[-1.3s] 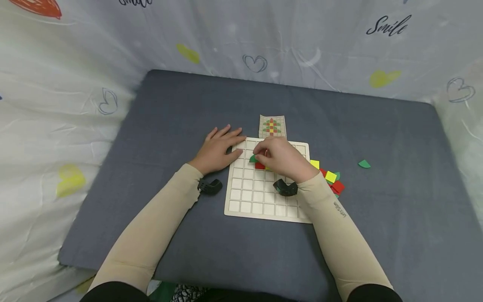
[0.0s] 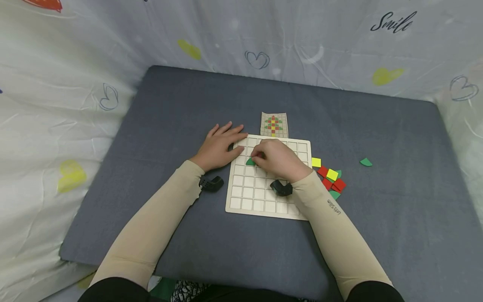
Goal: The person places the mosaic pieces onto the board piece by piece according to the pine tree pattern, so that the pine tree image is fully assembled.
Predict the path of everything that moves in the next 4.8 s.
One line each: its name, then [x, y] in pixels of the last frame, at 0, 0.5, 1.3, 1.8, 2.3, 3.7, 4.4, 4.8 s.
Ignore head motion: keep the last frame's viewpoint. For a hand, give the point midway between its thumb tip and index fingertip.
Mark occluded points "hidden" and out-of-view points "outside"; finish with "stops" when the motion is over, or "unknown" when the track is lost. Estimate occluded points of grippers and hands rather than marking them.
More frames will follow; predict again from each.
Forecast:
right hand: [250, 159] [248, 162] [248, 163] [250, 162] [257, 159] [315, 155] [320, 171] [321, 174]

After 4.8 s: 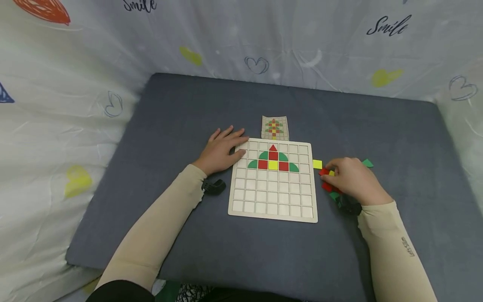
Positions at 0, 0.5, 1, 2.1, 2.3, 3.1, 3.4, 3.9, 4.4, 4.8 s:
red square tile: [324, 173] [323, 173] [317, 170] [283, 168] [278, 170] [272, 176] stops
right hand: [322, 176] [322, 174] [315, 172] [280, 172] [275, 174] [270, 178] stops

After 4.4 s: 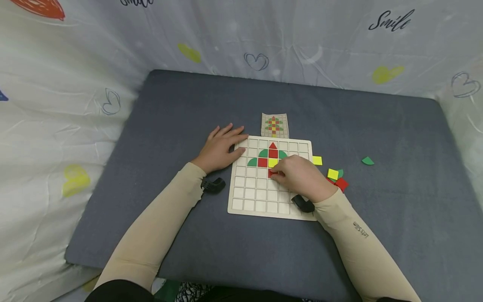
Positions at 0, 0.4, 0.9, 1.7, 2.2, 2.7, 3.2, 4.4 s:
green quarter-circle tile: [340, 173] [340, 173] [340, 173] [340, 173] [340, 173] [339, 172] [339, 172] [328, 160]
right hand: [269, 176] [272, 178] [282, 178] [328, 169] [340, 171] [337, 173] [336, 173] [325, 162]

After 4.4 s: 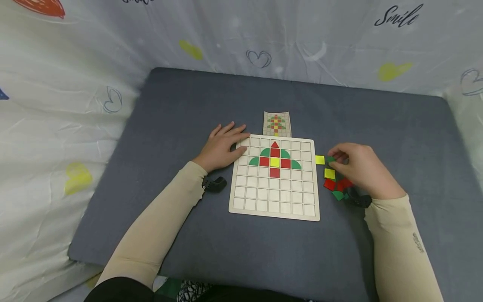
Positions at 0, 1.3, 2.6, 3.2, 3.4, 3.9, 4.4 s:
green quarter-circle tile: [331, 159] [294, 164] [285, 173] stops
right hand: [328, 162] [292, 166] [283, 175] [282, 175] [282, 175] [285, 175] [297, 166]

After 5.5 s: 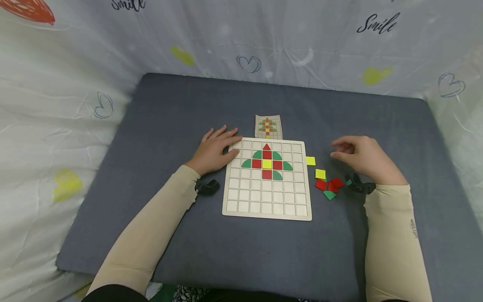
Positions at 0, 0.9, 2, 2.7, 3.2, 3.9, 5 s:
green quarter-circle tile: hidden [358, 160] [350, 157] [342, 149] [322, 154] [300, 159] [259, 171]
right hand: [329, 150] [358, 155] [347, 159] [336, 151] [322, 152] [301, 158] [258, 170]

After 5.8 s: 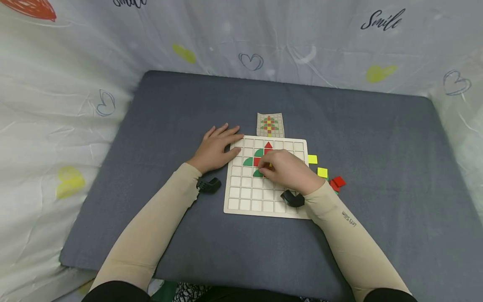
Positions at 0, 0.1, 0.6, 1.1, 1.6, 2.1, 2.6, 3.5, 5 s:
right hand: [258, 173] [258, 173] [258, 173] [257, 173] [258, 174] [259, 174] [264, 168] [295, 155] [309, 162]

